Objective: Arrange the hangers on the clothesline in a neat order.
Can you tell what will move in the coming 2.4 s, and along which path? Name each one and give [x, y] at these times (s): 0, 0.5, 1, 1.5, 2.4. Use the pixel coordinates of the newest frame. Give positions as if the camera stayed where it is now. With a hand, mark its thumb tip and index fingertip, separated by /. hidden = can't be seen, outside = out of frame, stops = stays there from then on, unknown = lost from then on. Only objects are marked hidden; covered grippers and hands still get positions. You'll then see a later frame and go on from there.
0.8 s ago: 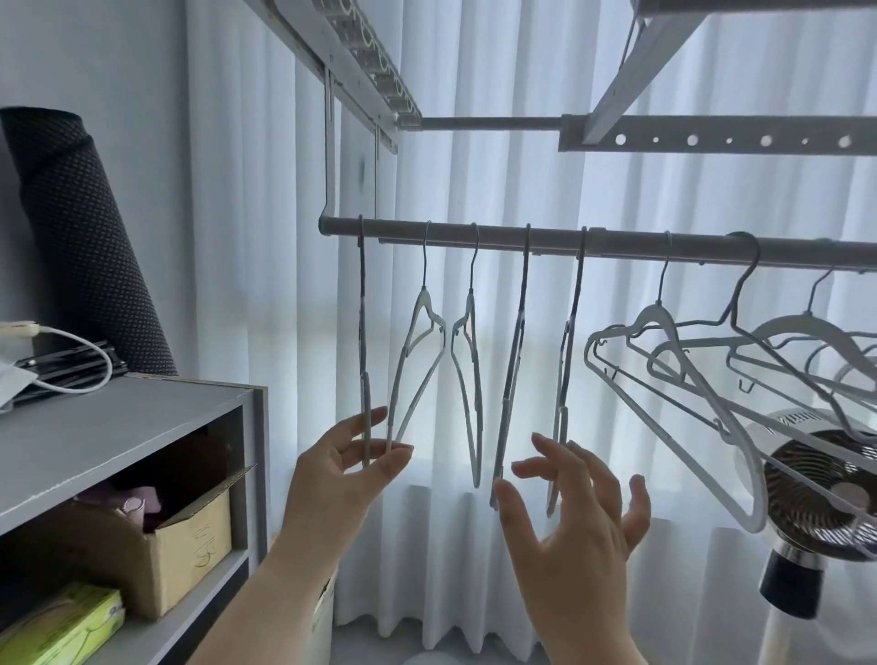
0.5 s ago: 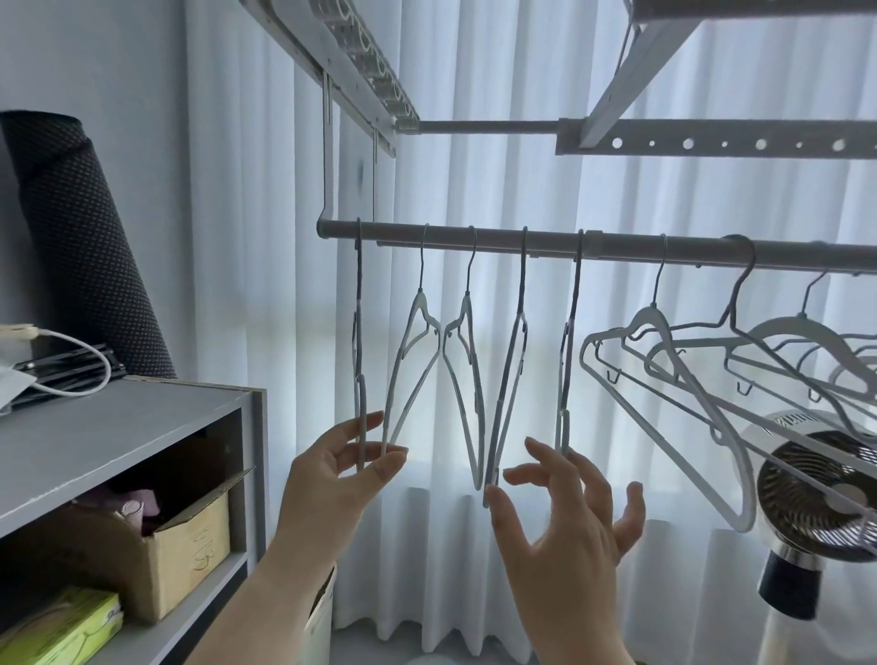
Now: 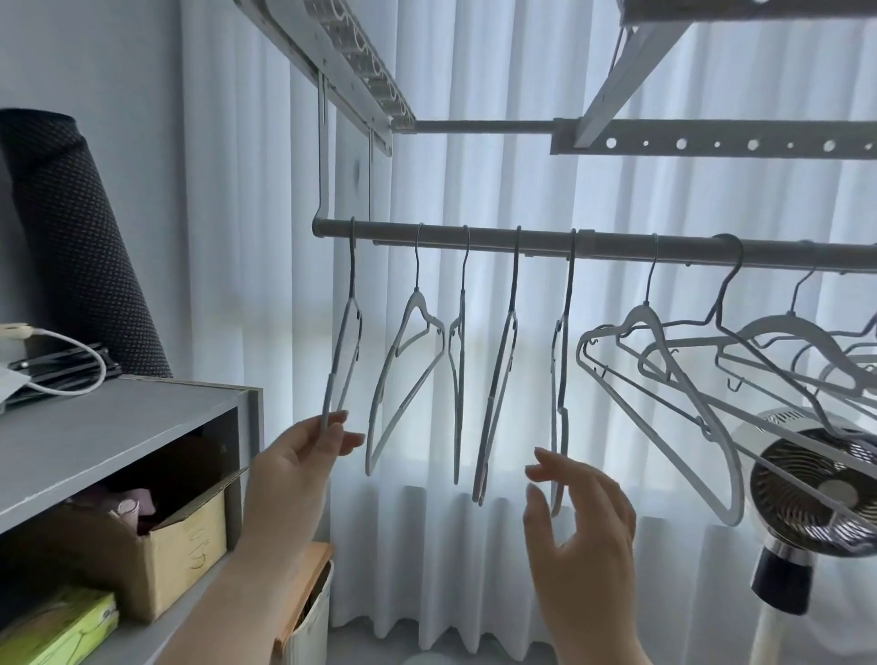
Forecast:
thin dark grey hanger: [559, 384] [567, 386] [585, 399] stops
left hand: [338, 418]/[351, 410] [321, 416]/[300, 383] [426, 457]/[406, 407] [458, 459]/[437, 412] [463, 472]/[445, 425]
right hand: [533, 490]/[527, 448] [576, 492]/[559, 460] [640, 504]/[638, 465] [751, 509]/[739, 454] [670, 497]/[662, 451]

